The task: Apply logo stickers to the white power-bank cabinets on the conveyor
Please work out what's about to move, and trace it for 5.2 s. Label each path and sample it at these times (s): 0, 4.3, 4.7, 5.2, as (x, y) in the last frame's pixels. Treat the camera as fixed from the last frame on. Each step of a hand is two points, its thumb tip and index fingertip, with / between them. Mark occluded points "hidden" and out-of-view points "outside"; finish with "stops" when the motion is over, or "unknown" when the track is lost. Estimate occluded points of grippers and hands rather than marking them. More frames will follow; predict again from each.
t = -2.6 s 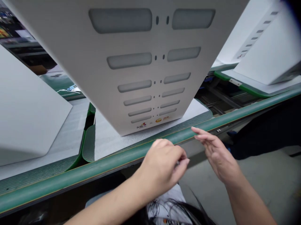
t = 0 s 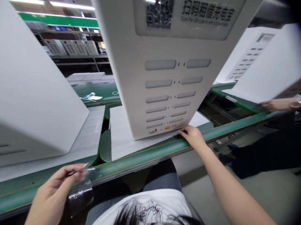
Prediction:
clear sticker strip with colorful logos: hidden (204, 131) (194, 155) (200, 149)
right hand: (176, 131)/(179, 133) (208, 143)/(210, 141) (197, 165)/(195, 164) (212, 153)/(212, 162)

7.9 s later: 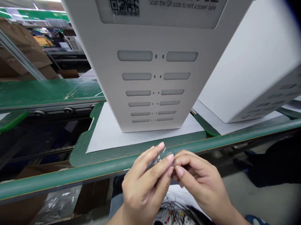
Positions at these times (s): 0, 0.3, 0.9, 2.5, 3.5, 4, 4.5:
clear sticker strip with colorful logos: (160, 159) (160, 155) hidden (170, 144) (164, 144) (175, 142) (185, 144)
left hand: (164, 170)/(171, 158) (162, 168)/(168, 155) (168, 167)/(174, 157) (147, 158)/(153, 144) (131, 155)/(129, 148) unknown
right hand: (175, 168)/(173, 177) (175, 169)/(170, 174) (174, 166)/(172, 171) (208, 140)/(206, 138) (210, 129)/(206, 128) (229, 137)/(226, 136) (238, 138)/(237, 135)

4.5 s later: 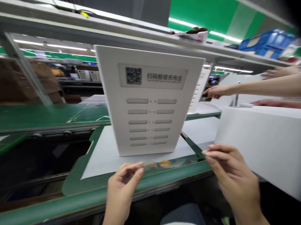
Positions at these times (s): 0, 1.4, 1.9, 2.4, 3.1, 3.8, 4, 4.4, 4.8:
clear sticker strip with colorful logos: (172, 163) hidden (70, 175) outside (165, 167) (166, 142) (161, 140) (153, 148) (148, 161)

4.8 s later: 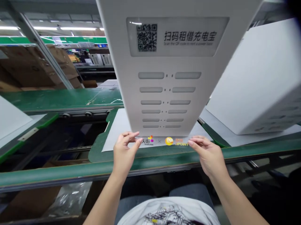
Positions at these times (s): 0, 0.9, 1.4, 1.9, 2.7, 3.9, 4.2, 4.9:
clear sticker strip with colorful logos: (162, 142) (161, 138) (161, 134) (161, 133) (161, 133) (161, 132) (161, 132) (156, 131)
left hand: (141, 139)/(139, 134) (145, 136)/(142, 138) (145, 132)/(143, 134) (145, 132)/(143, 133) (145, 131)/(143, 132) (145, 130)/(144, 132) (143, 131)/(134, 129) (136, 134)/(129, 120)
right hand: (189, 142)/(191, 140) (181, 137)/(183, 138) (179, 132)/(181, 133) (178, 132)/(180, 132) (178, 131)/(180, 132) (178, 131)/(180, 131) (179, 131)/(186, 136) (156, 145)/(162, 144)

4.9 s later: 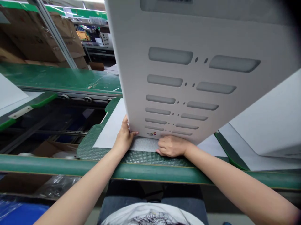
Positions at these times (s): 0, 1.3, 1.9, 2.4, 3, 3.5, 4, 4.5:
left hand: (136, 132)/(129, 114) (151, 134)/(135, 116) (148, 135)/(138, 116) (150, 134)/(137, 115) (137, 131)/(134, 115) (127, 130)/(127, 120) (133, 137)/(137, 136) (140, 138)/(145, 131)
right hand: (156, 151)/(164, 150) (151, 161)/(156, 166) (153, 157)/(158, 162) (162, 139)/(160, 142) (155, 142)/(153, 144) (176, 148)/(174, 148) (149, 149)/(147, 140) (148, 150)/(146, 149)

